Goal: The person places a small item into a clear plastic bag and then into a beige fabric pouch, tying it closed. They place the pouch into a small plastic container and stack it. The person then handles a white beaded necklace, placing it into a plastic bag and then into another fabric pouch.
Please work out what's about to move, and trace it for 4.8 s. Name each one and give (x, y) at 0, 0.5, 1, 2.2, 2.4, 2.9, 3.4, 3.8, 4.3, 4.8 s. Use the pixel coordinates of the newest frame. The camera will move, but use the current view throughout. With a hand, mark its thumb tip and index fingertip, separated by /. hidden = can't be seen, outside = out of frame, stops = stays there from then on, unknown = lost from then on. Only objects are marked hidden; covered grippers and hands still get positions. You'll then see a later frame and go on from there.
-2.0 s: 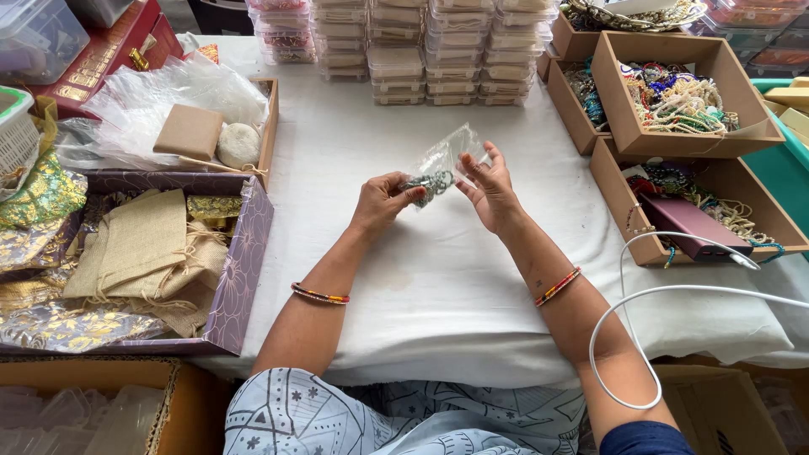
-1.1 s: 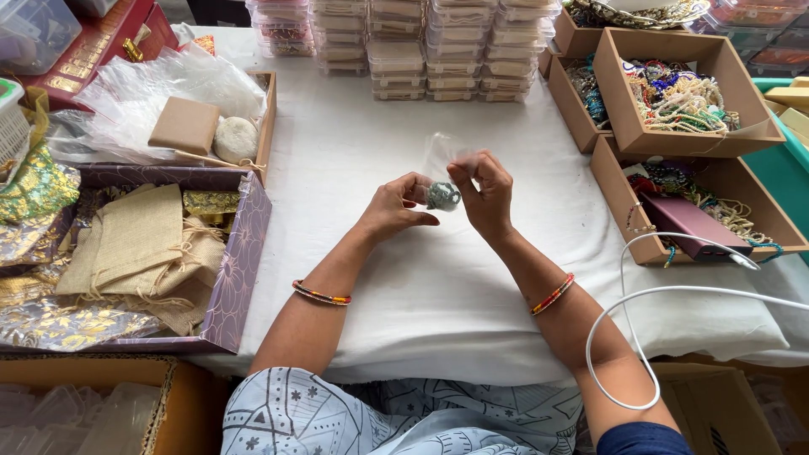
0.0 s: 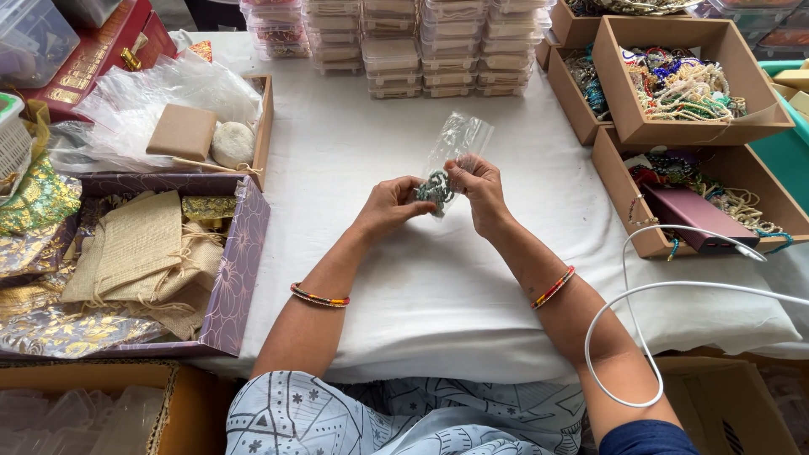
clear plastic bag with green beads: (442, 177) (439, 183) (428, 189) (415, 191) (421, 187) (426, 197) (425, 195) (420, 197) (428, 181) (433, 179)
left hand: (432, 208)/(432, 191) (429, 203)/(429, 197) (419, 186)/(423, 180) (402, 179)/(402, 176) (401, 181)/(408, 185) (425, 184)/(417, 184) (419, 182)/(416, 181) (409, 190)/(414, 184) (425, 186)/(410, 167) (418, 186)/(419, 178)
right hand: (449, 164)/(450, 168) (438, 176)/(436, 171) (437, 177)/(428, 169) (421, 217)/(410, 179) (430, 187)/(428, 183) (436, 182)/(431, 180) (436, 180)/(431, 177) (447, 186)/(428, 182) (439, 184)/(439, 164) (449, 162)/(433, 164)

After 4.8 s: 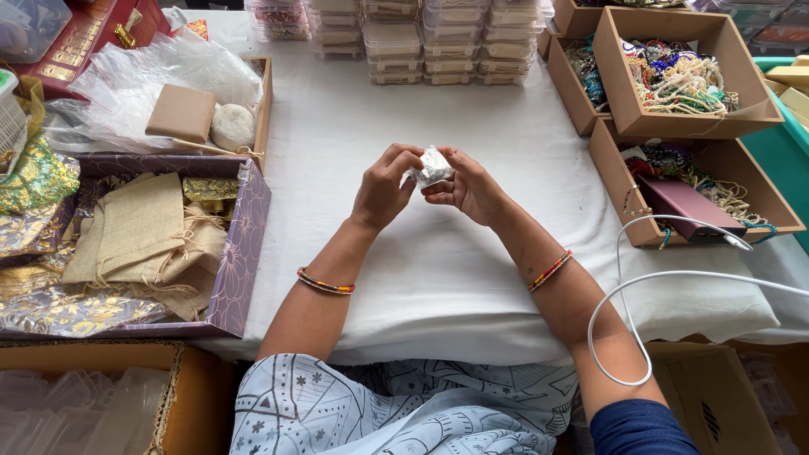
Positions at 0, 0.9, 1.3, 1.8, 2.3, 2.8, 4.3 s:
beige fabric drawstring pouch: (142, 221) (142, 221) (142, 221) (142, 221) (142, 220) (393, 92) (391, 140)
left hand: (416, 175)/(417, 167) (429, 168)/(423, 164) (420, 160)/(418, 163) (218, 153)/(179, 140) (137, 226)/(126, 216) (361, 94)/(349, 81) (398, 178)/(395, 148)
right hand: (448, 151)/(431, 153) (432, 175)/(431, 157) (429, 166)/(427, 165) (438, 162)/(437, 164) (441, 159)/(440, 161) (439, 160)/(437, 159) (427, 183)/(429, 170)

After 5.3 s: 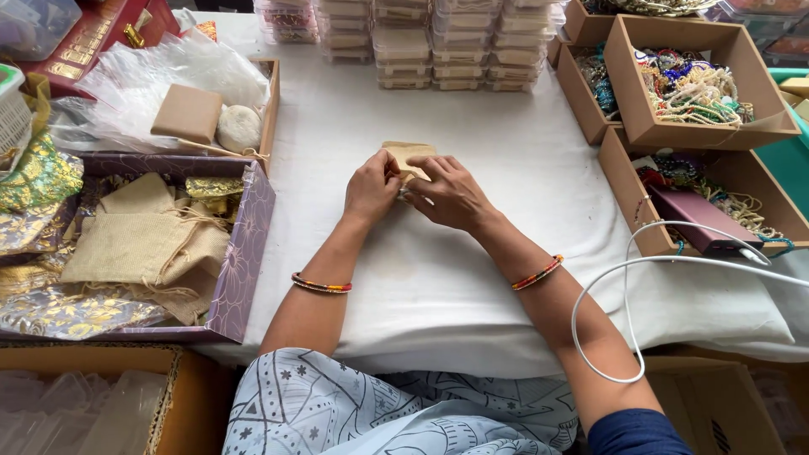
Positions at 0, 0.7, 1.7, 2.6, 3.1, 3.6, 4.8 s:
beige fabric drawstring pouch: (408, 163) (407, 162) (423, 173) (421, 166) (440, 165) (435, 189) (412, 182)
left hand: (400, 171)/(392, 169) (394, 179)/(394, 169) (402, 188)/(409, 178) (409, 160)/(405, 156) (412, 165)/(391, 134) (378, 156)/(354, 131) (428, 214)/(419, 174)
right hand: (405, 195)/(414, 188) (415, 184)/(419, 178) (433, 190)/(426, 173) (426, 163)/(430, 155) (442, 147)/(445, 141) (456, 187)/(474, 171) (410, 204)/(417, 166)

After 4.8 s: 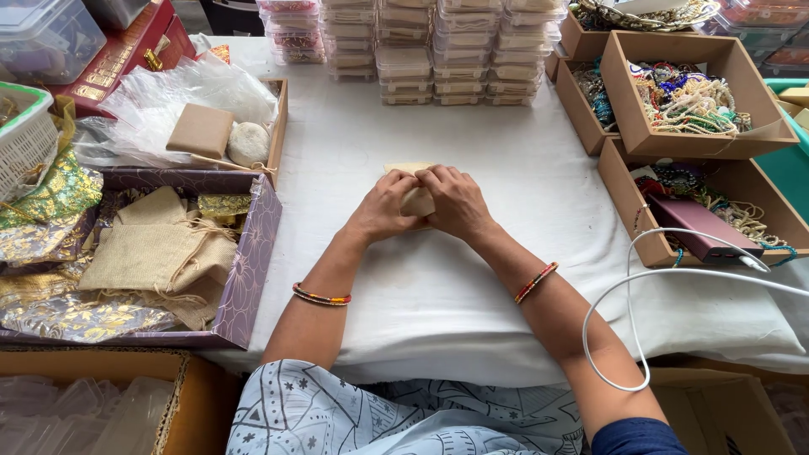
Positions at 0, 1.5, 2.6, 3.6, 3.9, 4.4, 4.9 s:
left hand: (431, 224)/(423, 184) (416, 216)/(410, 215) (396, 193)/(404, 172) (430, 228)/(436, 218) (418, 227)/(402, 210) (384, 227)/(383, 222) (400, 218)/(409, 219)
right hand: (414, 214)/(421, 176) (419, 199)/(418, 166) (424, 196)/(418, 183) (445, 201)/(445, 201) (435, 205)/(436, 209) (434, 212)/(425, 214) (439, 213)/(433, 217)

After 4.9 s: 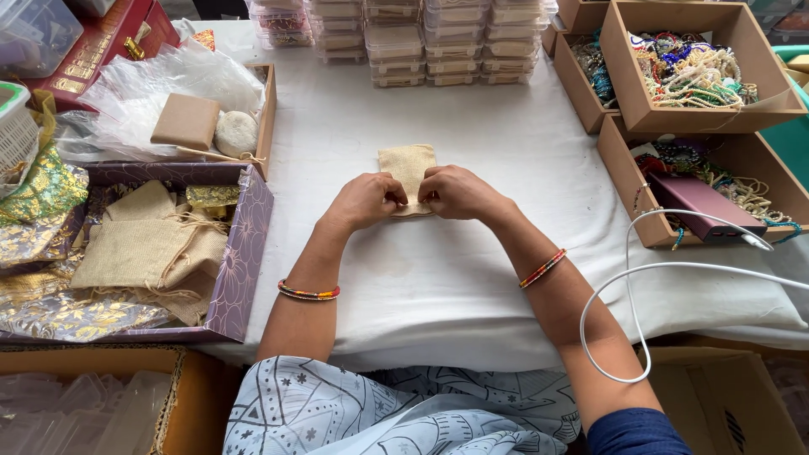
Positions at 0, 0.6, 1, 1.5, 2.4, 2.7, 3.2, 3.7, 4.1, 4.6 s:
left hand: (392, 205)/(401, 206) (401, 209)/(399, 205) (400, 218)/(399, 209) (406, 190)/(395, 189) (401, 178)/(405, 168) (405, 177)/(407, 182) (404, 175)/(404, 177) (407, 179)/(401, 170) (405, 171)/(399, 170) (403, 173)/(398, 167)
right hand: (431, 200)/(426, 204) (430, 200)/(427, 192) (436, 203)/(428, 199) (424, 184)/(421, 180) (423, 187)/(426, 180) (429, 179)/(435, 173) (417, 178)/(419, 170) (415, 175)/(417, 175) (417, 168)/(426, 154) (413, 170)/(415, 170)

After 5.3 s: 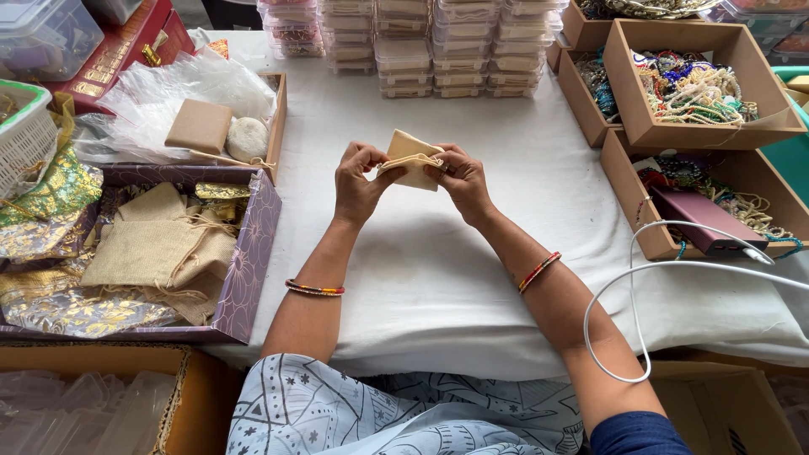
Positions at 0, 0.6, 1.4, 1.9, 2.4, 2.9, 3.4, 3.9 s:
beige fabric drawstring pouch: (412, 162) (416, 160) (423, 182) (423, 189) (415, 191) (405, 190) stops
left hand: (407, 171)/(390, 164) (406, 170)/(391, 163) (411, 179)/(402, 180) (415, 186)/(400, 167) (397, 181)/(405, 181) (396, 179)/(408, 176) (390, 179)/(396, 177) (390, 179)/(397, 177)
right hand: (427, 167)/(424, 164) (426, 172)/(425, 167) (440, 164)/(436, 164) (433, 164)/(431, 160) (423, 177)/(427, 177) (419, 178)/(420, 145) outside/(605, 454) (425, 432)/(460, 436)

